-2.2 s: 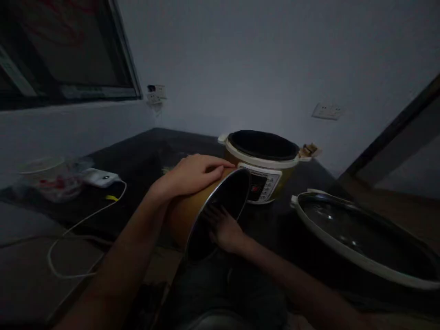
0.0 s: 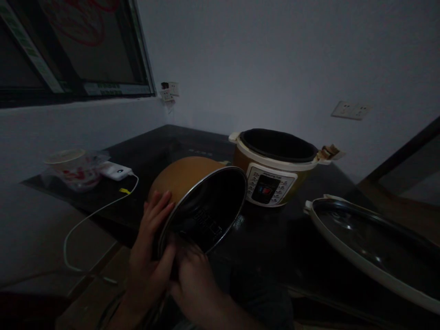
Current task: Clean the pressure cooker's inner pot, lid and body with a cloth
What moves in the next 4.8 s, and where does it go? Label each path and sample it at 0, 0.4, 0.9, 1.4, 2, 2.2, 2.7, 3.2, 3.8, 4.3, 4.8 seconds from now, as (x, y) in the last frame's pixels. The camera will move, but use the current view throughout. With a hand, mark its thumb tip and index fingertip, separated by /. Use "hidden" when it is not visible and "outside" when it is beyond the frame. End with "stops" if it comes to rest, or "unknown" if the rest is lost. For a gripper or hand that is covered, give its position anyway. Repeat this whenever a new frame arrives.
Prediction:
golden inner pot with black interior: (197, 207) (201, 209) (204, 208) (207, 203) (214, 202) (215, 201) (215, 206) (216, 205) (203, 205) (188, 204) (196, 204)
dark cleaning cloth: (182, 240) (201, 232) (233, 192) (205, 221) (230, 194) (210, 217) (240, 202) (229, 216) (201, 225) (183, 228) (209, 217)
left hand: (174, 232)/(172, 204) (175, 225)/(185, 201) (185, 223)/(198, 196) (191, 220)/(208, 192) (195, 219)/(214, 191) (196, 219)/(214, 191) (196, 220)/(213, 193) (198, 221)/(216, 192) (181, 233)/(149, 210) (164, 232)/(134, 226) unknown
right hand: (160, 274)/(159, 234) (191, 262)/(187, 233) (225, 205)/(219, 192) (196, 235)/(190, 220) (223, 204)/(221, 191) (198, 228)/(194, 212) (235, 220)/(230, 204) (224, 237)/(219, 217) (190, 259)/(189, 227) (171, 259)/(173, 226) (201, 236)/(199, 219)

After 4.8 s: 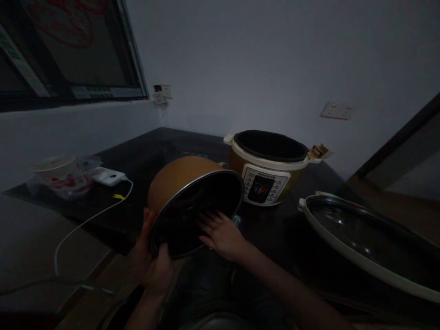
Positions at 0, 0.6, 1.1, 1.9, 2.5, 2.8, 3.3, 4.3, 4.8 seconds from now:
golden inner pot with black interior: (194, 206) (209, 205) (209, 203) (208, 205) (208, 202) (208, 205) (208, 206) (208, 208) (211, 208)
dark cleaning cloth: (206, 219) (223, 202) (196, 222) (227, 186) (198, 225) (240, 194) (225, 203) (228, 208) (232, 207)
right hand: (200, 238)/(197, 221) (215, 216)/(212, 202) (189, 232)/(182, 216) (223, 195)/(218, 185) (193, 241)/(183, 226) (235, 206)/(227, 196) (219, 222)/(214, 208) (224, 226)/(218, 210) (232, 221)/(223, 214)

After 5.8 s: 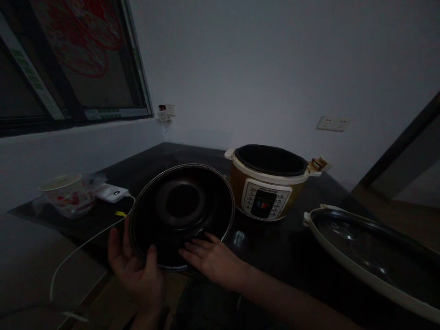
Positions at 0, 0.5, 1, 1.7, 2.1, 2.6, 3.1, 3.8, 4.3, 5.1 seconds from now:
golden inner pot with black interior: (181, 216) (184, 220) (192, 220) (202, 225) (204, 223) (198, 222) (199, 220) (200, 228) (206, 227) (203, 225)
dark cleaning cloth: (192, 245) (179, 260) (196, 240) (227, 192) (193, 249) (218, 239) (217, 238) (207, 235) (218, 222) (227, 229)
left hand: (160, 239)/(116, 229) (152, 236)/(132, 213) (163, 233)/(153, 208) (176, 228)/(185, 199) (175, 229)/(180, 201) (163, 223)/(160, 196) (167, 218)/(170, 189) (172, 231)/(176, 205) (180, 232)/(189, 207) (174, 225)/(181, 197)
right hand: (193, 264)/(180, 252) (171, 295)/(162, 258) (181, 254)/(177, 243) (225, 198)/(212, 195) (189, 258)/(182, 242) (220, 265)/(207, 251) (220, 266)/(208, 244) (196, 253)/(192, 234) (208, 240)/(206, 221) (230, 246)/(219, 237)

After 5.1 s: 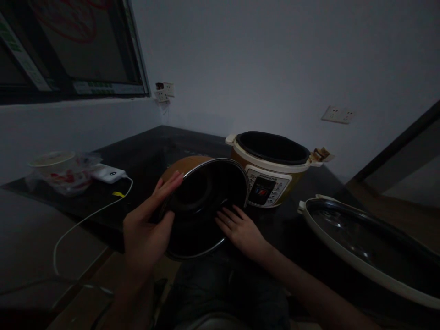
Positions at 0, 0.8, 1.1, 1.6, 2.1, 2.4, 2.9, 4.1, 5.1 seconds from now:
golden inner pot with black interior: (202, 206) (182, 199) (189, 201) (197, 199) (195, 199) (195, 201) (198, 198) (204, 194) (204, 193)
dark cleaning cloth: (224, 213) (182, 232) (188, 225) (221, 172) (182, 231) (225, 195) (227, 191) (212, 200) (212, 176)
left hand: (173, 206)/(180, 177) (157, 220)/(128, 199) (164, 222)/(152, 196) (173, 212)/(177, 180) (168, 212)/(166, 180) (165, 209)/(159, 179) (164, 203)/(160, 170) (182, 211)/(155, 181) (183, 221)/(181, 212)
right hand: (226, 228)/(216, 219) (182, 257)/(169, 232) (182, 248)/(179, 224) (222, 178)/(211, 177) (177, 236)/(164, 223) (221, 216)/(215, 204) (224, 209)/(220, 199) (218, 205)/(213, 208) (209, 187)/(210, 168)

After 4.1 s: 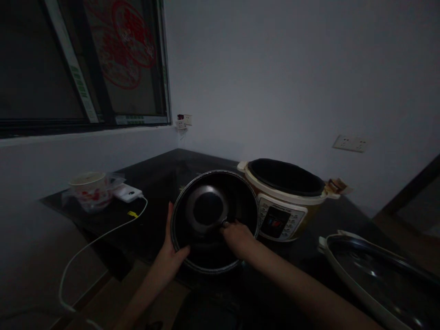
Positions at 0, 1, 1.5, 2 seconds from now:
dark cleaning cloth: (223, 227) (224, 201) (195, 220) (229, 220)
left hand: (194, 239)/(170, 205) (193, 251)/(192, 239) (194, 250)/(192, 234) (196, 251)/(192, 233)
right hand: (228, 234)/(223, 237) (220, 213)/(222, 194) (199, 237)/(188, 226) (227, 233)/(225, 236)

